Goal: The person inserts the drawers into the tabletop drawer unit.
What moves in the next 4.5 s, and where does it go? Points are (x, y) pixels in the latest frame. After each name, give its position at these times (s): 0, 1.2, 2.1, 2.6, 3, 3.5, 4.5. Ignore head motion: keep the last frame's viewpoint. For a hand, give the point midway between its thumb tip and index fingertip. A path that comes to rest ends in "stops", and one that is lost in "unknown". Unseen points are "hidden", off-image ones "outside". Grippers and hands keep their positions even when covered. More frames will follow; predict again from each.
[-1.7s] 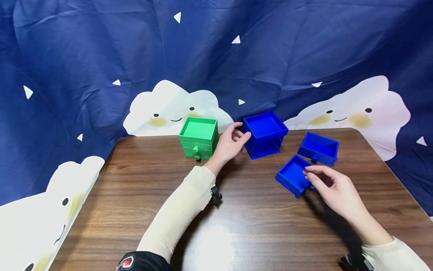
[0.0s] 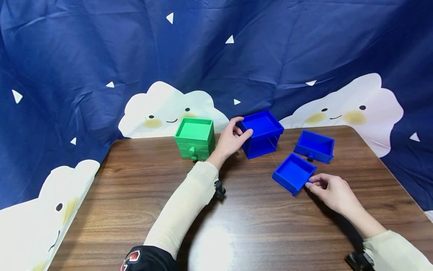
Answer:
small blue plastic drawer: (294, 174) (294, 171) (280, 163) (274, 160) (272, 158) (270, 157) (267, 155)
right hand: (312, 184) (309, 184) (294, 175) (286, 171) (285, 169) (282, 170) (275, 165)

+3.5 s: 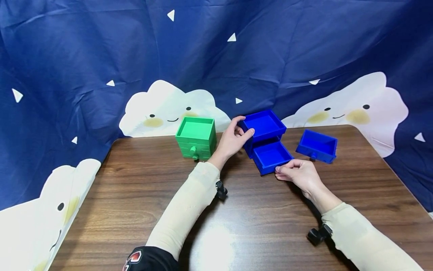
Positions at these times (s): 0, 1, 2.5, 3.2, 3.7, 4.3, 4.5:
small blue plastic drawer: (272, 157) (269, 155) (263, 150) stops
right hand: (284, 170) (277, 164) (270, 153) (273, 152) (287, 155) (300, 157) (304, 159)

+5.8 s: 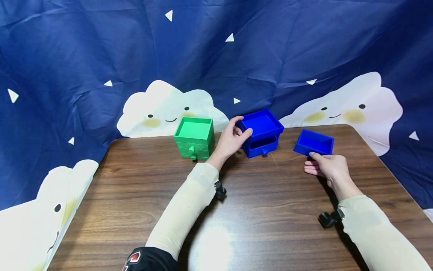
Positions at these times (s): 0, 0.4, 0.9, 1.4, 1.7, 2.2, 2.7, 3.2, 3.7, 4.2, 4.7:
small blue plastic drawer: (315, 144) (315, 143) (316, 145) (319, 146) (321, 145) (316, 146) (304, 149) (294, 151) (284, 153) (275, 152) (273, 152)
right hand: (314, 155) (312, 154) (315, 156) (320, 155) (322, 155) (319, 157) (310, 161) (301, 164) (291, 165) (283, 164) (283, 163)

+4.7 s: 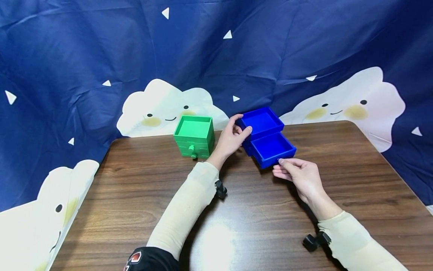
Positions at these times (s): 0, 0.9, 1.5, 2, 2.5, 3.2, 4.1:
right hand: (283, 161) (280, 158) (281, 159) (282, 159) (282, 158) (281, 157) (276, 151)

